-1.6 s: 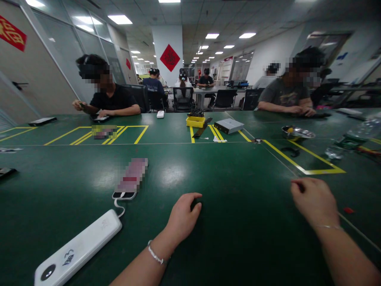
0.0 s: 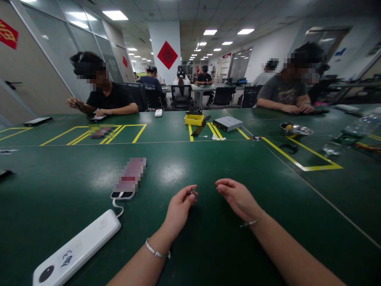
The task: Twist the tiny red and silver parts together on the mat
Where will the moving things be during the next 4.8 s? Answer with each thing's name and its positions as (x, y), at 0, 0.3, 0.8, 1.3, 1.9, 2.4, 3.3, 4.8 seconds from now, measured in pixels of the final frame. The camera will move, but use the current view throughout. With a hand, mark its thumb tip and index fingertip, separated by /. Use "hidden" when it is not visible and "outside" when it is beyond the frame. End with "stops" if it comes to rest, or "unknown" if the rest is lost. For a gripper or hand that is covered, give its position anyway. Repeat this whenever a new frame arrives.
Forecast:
tiny red part: hidden (205, 194) (204, 195) (202, 194) (201, 193) (250, 199) (352, 210) (352, 210)
tiny silver metal part: (193, 191) (195, 192) (198, 195) (199, 197) (197, 196) (252, 202) (348, 213) hidden
left hand: (196, 195)/(197, 187) (195, 193)/(199, 189) (196, 197)/(197, 190) (199, 202)/(201, 196) (197, 200)/(199, 195) (192, 197)/(189, 186) (193, 197)/(194, 187) (197, 204)/(199, 194)
right hand: (221, 186)/(220, 182) (208, 192)/(204, 191) (207, 196)/(205, 192) (203, 195)/(202, 194) (202, 198)/(199, 195) (304, 182)/(304, 180) (287, 180)/(289, 174) unknown

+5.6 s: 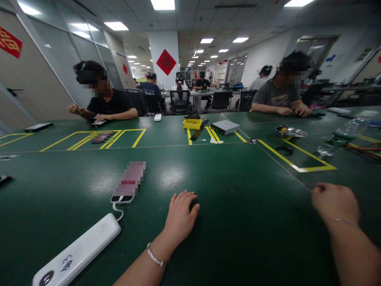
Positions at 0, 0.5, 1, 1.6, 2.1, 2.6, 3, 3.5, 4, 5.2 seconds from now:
tiny red part: (340, 207) (340, 207) hidden hidden (199, 195) (200, 197) (199, 198) (200, 201) (202, 203) hidden
tiny silver metal part: hidden hidden hidden (193, 195) (194, 198) (196, 201) (195, 201) (197, 203) (202, 207) hidden
left hand: (196, 205)/(198, 197) (194, 198)/(199, 196) (191, 194)/(192, 196) (194, 197)/(194, 193) (197, 203)/(197, 199) (199, 205)/(198, 202) (198, 204)/(196, 203) (199, 206)/(199, 204) (200, 209)/(202, 199) (189, 197)/(187, 187)
right hand: (314, 185)/(310, 188) (192, 207)/(186, 198) unknown

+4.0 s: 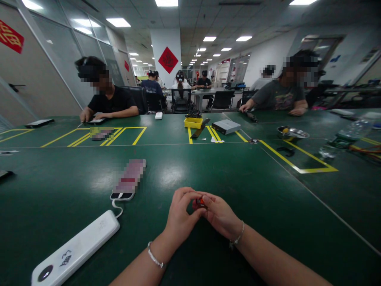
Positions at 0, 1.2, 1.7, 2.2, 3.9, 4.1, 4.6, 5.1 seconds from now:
tiny red part: (201, 202) hidden hidden (358, 220) (358, 220) (358, 220) hidden hidden
tiny silver metal part: (202, 206) hidden hidden (371, 230) hidden hidden (192, 195) (184, 189)
left hand: (200, 208)/(201, 198) (189, 196)/(187, 186) (190, 197)/(190, 190) (192, 198)/(192, 186) (202, 211)/(202, 197) (209, 222)/(206, 205) (190, 193)/(190, 191) (183, 188)/(184, 190)
right hand: (204, 197)/(196, 195) (324, 196)/(327, 197) unknown

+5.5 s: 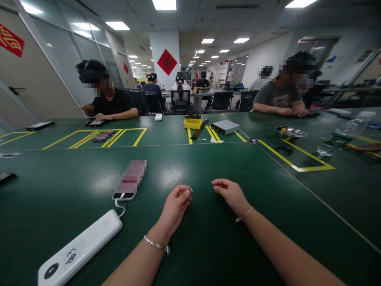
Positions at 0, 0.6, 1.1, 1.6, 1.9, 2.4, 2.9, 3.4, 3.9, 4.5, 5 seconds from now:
tiny red part: hidden (203, 193) (202, 194) (201, 194) (199, 194) (197, 194) (246, 172) (297, 193) (356, 217) hidden hidden
tiny silver metal part: (190, 190) (193, 195) (195, 196) (196, 197) (194, 196) (194, 197) hidden hidden hidden hidden hidden
left hand: (190, 191)/(189, 190) (196, 199)/(193, 193) (196, 201)/(195, 194) (196, 201)/(195, 195) (194, 199)/(193, 194) (194, 201)/(193, 196) (192, 196)/(187, 183) (192, 196)/(191, 188) (194, 198)/(193, 187) (199, 206)/(198, 188) (199, 205)/(198, 189)
right hand: (215, 188)/(213, 184) (204, 197)/(202, 191) (204, 197)/(202, 192) (201, 193)/(200, 194) (207, 191)/(197, 192) (206, 195)/(195, 194) (249, 173)/(246, 171) unknown

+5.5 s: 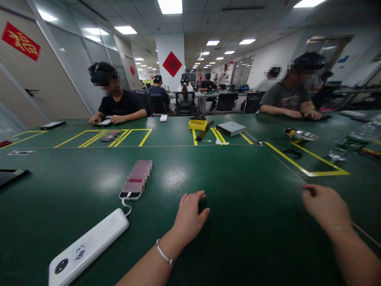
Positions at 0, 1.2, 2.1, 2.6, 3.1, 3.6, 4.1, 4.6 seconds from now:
left hand: (207, 210)/(206, 193) (200, 200)/(201, 194) (194, 191)/(199, 194) (199, 197)/(199, 192) (206, 202)/(206, 199) (202, 201)/(202, 198) (199, 202)/(202, 197) (203, 204)/(205, 203)
right hand: (288, 187)/(284, 186) (330, 195)/(323, 195) (212, 197)/(211, 197) (212, 199)/(212, 199) (210, 197)/(209, 193) (206, 211)/(204, 193) (203, 216)/(204, 193) (208, 208)/(204, 196)

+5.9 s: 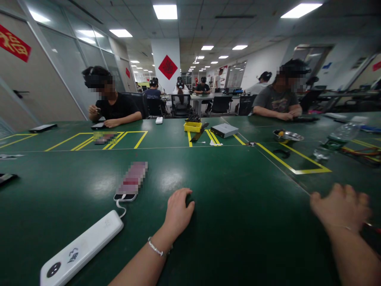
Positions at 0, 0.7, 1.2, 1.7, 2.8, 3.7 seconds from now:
tiny red part: hidden (359, 222) hidden hidden hidden (199, 195)
tiny silver metal part: hidden (366, 226) hidden hidden (189, 191) (193, 192)
left hand: (191, 203)/(192, 192) (195, 208)/(197, 196) (195, 207)/(198, 199) (195, 205)/(198, 198) (187, 190)/(196, 197) (190, 191)/(194, 194)
right hand: (311, 189)/(314, 176) (285, 184)/(290, 177) unknown

